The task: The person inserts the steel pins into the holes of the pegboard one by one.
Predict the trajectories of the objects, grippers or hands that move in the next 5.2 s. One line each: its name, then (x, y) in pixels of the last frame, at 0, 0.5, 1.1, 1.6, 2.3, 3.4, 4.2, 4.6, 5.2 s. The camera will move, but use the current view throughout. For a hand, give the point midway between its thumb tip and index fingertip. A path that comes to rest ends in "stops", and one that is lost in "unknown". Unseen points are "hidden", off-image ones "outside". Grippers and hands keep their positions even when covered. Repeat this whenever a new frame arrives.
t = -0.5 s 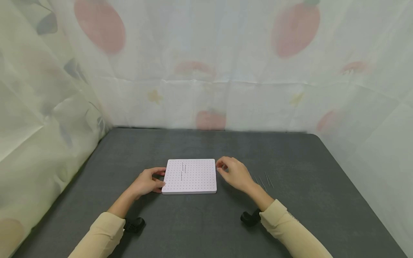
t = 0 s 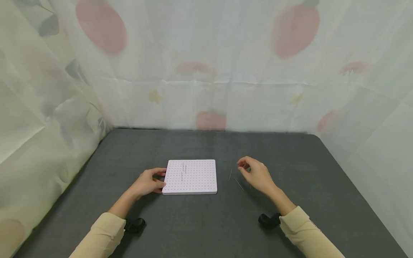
thin steel pin: hidden hidden hidden hidden (271, 182) (270, 180) (270, 179) (269, 177) (259, 170)
right hand: (234, 167) (254, 167) (266, 174) (268, 178) (266, 179) (266, 180) (266, 179) (265, 176) (256, 168)

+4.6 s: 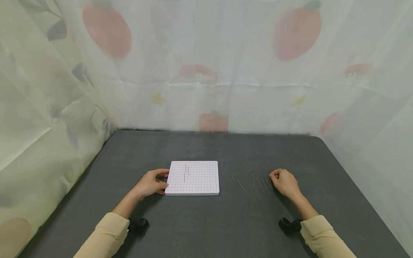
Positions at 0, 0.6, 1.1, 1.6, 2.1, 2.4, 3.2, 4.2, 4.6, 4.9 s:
thin steel pin: (271, 178) (261, 171) (251, 167) (242, 166) (227, 167) (218, 168) (200, 173) (189, 175) stops
right hand: (268, 177) (258, 170) (248, 166) (238, 165) (224, 166) (214, 166) (197, 169) (185, 173) stops

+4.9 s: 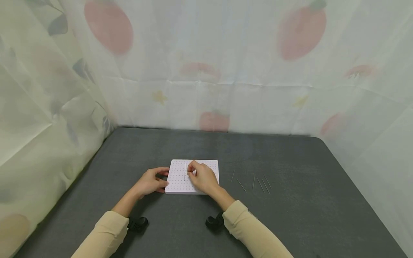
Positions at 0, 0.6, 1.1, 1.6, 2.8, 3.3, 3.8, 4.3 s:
right hand: (185, 173) (188, 171) (205, 169) (223, 169) (261, 174) (263, 179) stops

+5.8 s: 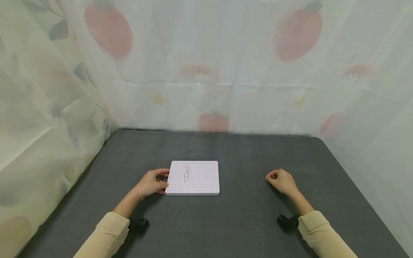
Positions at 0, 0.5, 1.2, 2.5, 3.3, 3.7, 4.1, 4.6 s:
thin steel pin: (267, 180) (267, 179) (261, 172) (239, 168) (222, 166) (212, 170) (204, 172) (195, 172)
right hand: (263, 180) (263, 178) (258, 171) (235, 164) (218, 164) (208, 165) (199, 167) (191, 170)

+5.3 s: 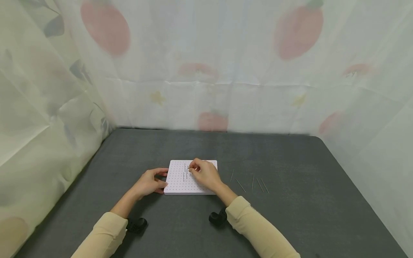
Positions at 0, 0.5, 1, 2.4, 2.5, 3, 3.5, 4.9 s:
right hand: (185, 170) (185, 171) (185, 172) (213, 168) (215, 168) (232, 169) (247, 172) (259, 184)

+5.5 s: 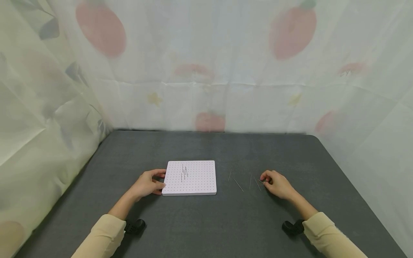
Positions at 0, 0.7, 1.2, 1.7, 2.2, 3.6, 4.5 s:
thin steel pin: (263, 183) (263, 185) (264, 185) (264, 183) (262, 176) (235, 166) (215, 164)
right hand: (259, 183) (261, 185) (261, 185) (260, 184) (259, 176) (232, 165) (212, 162)

